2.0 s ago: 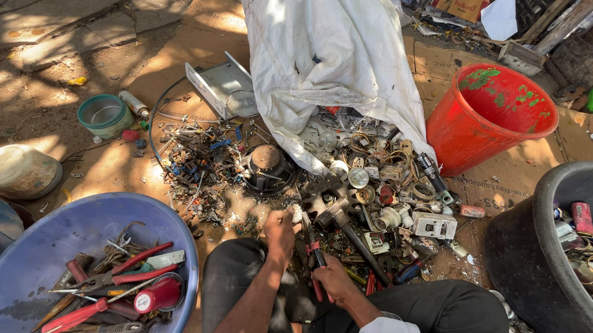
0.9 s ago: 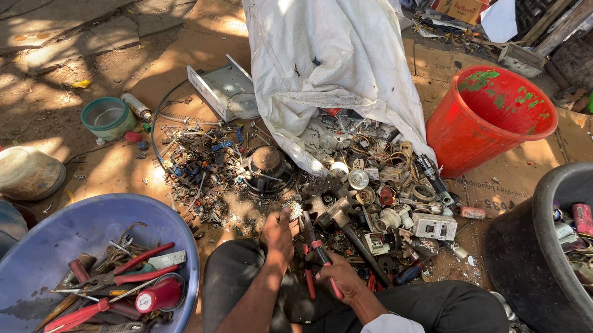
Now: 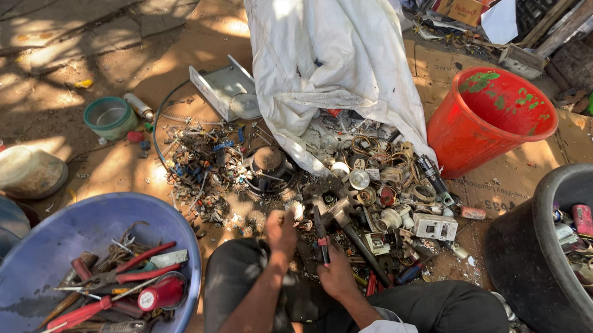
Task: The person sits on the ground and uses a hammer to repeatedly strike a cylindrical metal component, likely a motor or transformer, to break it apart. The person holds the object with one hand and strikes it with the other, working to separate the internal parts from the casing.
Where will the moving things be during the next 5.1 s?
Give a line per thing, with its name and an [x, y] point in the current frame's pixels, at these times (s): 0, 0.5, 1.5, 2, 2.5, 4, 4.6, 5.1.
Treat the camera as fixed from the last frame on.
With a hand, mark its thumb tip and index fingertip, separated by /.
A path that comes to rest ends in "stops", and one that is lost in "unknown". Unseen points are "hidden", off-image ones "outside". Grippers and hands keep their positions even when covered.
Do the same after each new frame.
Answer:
red and black handled pliers: [322, 242] [315, 247] [320, 242] [318, 247] [318, 248] [356, 237] [327, 247] [337, 252]
small round ceramic and metal socket piece: [296, 210] [294, 210] [295, 211] [297, 214] [298, 214] [315, 227] [298, 209] [304, 215]
left hand: [292, 211]/[291, 222] [289, 209]/[291, 217] [294, 210]/[292, 221] [293, 209]/[292, 219] [294, 209]/[292, 220] [312, 229]/[312, 233] [290, 209]/[292, 214] [299, 221]/[298, 218]
right hand: [321, 268]/[322, 247] [318, 274]/[309, 258] [323, 268]/[324, 251] [318, 272]/[313, 262] [321, 273]/[316, 264] [344, 255]/[347, 244] [332, 275]/[319, 251] [339, 277]/[329, 260]

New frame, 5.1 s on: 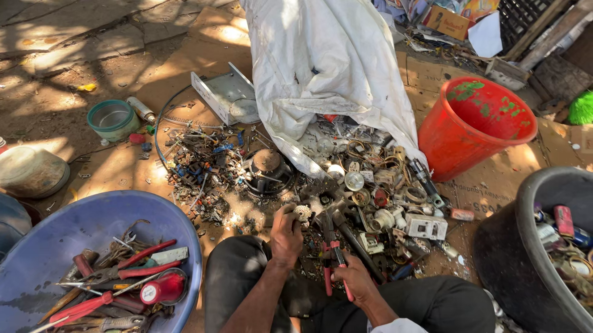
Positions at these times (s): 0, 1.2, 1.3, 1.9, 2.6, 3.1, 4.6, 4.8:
red and black handled pliers: [333, 250] [340, 254] [345, 254] [343, 250] [325, 264] [326, 258] [325, 270] [326, 272]
small round ceramic and metal socket piece: [302, 214] [327, 241] [333, 248] [324, 248] [293, 228] [298, 232] [294, 227] [294, 228]
left hand: [297, 219]/[296, 216] [323, 252]/[330, 242] [331, 261]/[339, 252] [321, 245]/[323, 241] [291, 227]/[287, 225] [298, 232]/[293, 234] [293, 226]/[290, 227] [293, 225]/[293, 225]
right hand: [334, 274]/[325, 258] [339, 259]/[332, 259] [342, 256]/[333, 259] [335, 261]/[334, 261] [323, 287]/[323, 284] [330, 283]/[327, 261] [329, 294]/[325, 291] [328, 296]/[321, 294]

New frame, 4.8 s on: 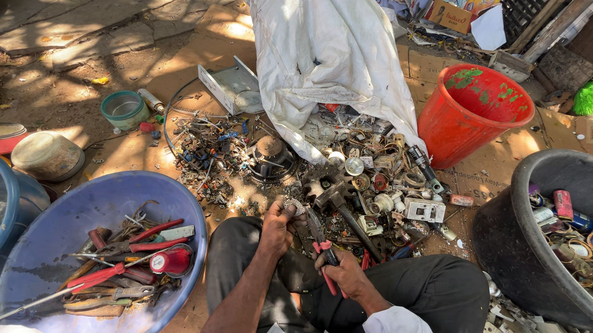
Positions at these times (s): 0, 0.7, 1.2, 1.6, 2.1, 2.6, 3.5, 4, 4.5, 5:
red and black handled pliers: [323, 248] [321, 246] [321, 247] [321, 245] [322, 245] [316, 250] [315, 252] [340, 243] [329, 242] [318, 241]
left hand: [292, 204]/[292, 205] [293, 206]/[292, 204] [296, 207]/[291, 206] [302, 211]/[295, 212] [297, 208]/[301, 210] [287, 206]/[292, 205] [296, 209]/[298, 202] [285, 205]/[295, 201] [433, 168]/[426, 171] [300, 186]/[298, 185]
right hand: [326, 270]/[319, 268] [326, 272]/[320, 265] [326, 272]/[320, 265] [325, 268]/[322, 264] [324, 268]/[326, 260] [319, 274]/[318, 274] [322, 277]/[313, 268] [339, 264]/[333, 256] [331, 253]/[331, 251] [319, 268]/[320, 248]

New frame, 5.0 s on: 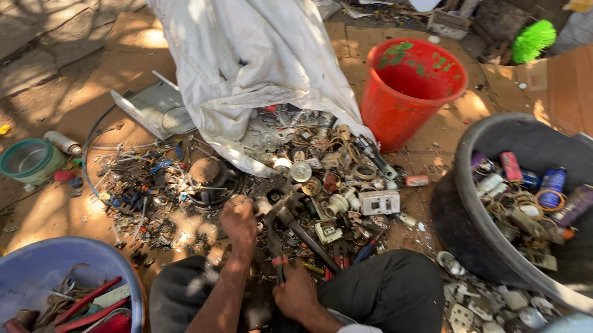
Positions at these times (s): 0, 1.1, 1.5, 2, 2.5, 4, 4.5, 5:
red and black handled pliers: [279, 260] hidden hidden hidden hidden [279, 288] stops
cylindrical brass lamp holder: hidden hidden hidden [321, 167] [309, 183] [244, 240] [270, 223] [271, 220]
left hand: [252, 203]/[251, 202] [341, 192]/[338, 190] [330, 172]/[347, 155] [330, 171]/[320, 172] [310, 172]/[311, 174] [245, 230]/[250, 234] [260, 214]/[269, 218] [264, 215]/[263, 217]
right hand: [283, 290]/[282, 267] [274, 307]/[274, 298] [275, 304]/[275, 297] [270, 298]/[271, 293] [269, 295]/[269, 280] [431, 251]/[440, 238] [394, 251]/[405, 237] [303, 247]/[309, 248]

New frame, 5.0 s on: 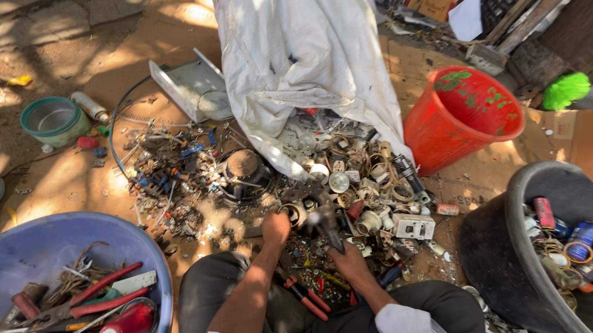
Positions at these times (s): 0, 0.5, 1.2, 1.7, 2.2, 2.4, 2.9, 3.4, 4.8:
steel hammer: [332, 235] [321, 230] [330, 218] [392, 255] [415, 226] [343, 233] [349, 222] [319, 218] [328, 215]
cylindrical brass lamp holder: [292, 216] [300, 212] [303, 210] [302, 214] [298, 211] [299, 211] [302, 209] [297, 210] [303, 212]
right hand: [329, 249]/[333, 252] [317, 238]/[322, 250] [331, 231]/[341, 247] [362, 247]/[356, 232] [386, 242]/[369, 235] [332, 237]/[333, 232] [349, 239]/[340, 246] [324, 236]/[326, 237] [327, 228]/[332, 240]

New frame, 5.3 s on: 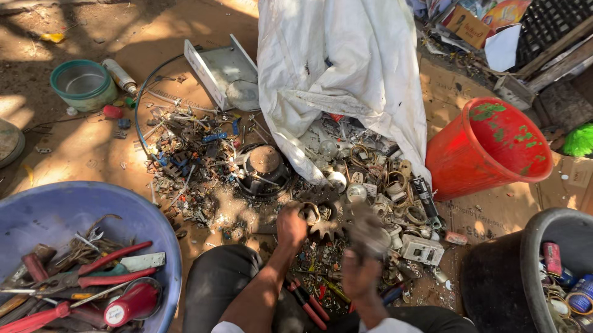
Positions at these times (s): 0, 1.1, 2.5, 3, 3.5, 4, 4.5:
steel hammer: [365, 243] [336, 247] [347, 226] [395, 256] [449, 257] [356, 230] [337, 256]
cylindrical brass lamp holder: [309, 214] [310, 222] [308, 214] [308, 222] [308, 222] [308, 222] [301, 229]
left hand: [302, 215]/[304, 208] [307, 225]/[304, 230] [299, 217]/[295, 222] [301, 222]/[297, 214] [295, 221]/[293, 211] [293, 216]/[288, 209] [295, 226]/[303, 222]
right hand: [346, 251]/[344, 259] [333, 259]/[329, 273] [347, 249]/[344, 264] [365, 264]/[357, 252] [412, 268]/[395, 253] [353, 248]/[347, 260] [323, 264]/[323, 272]

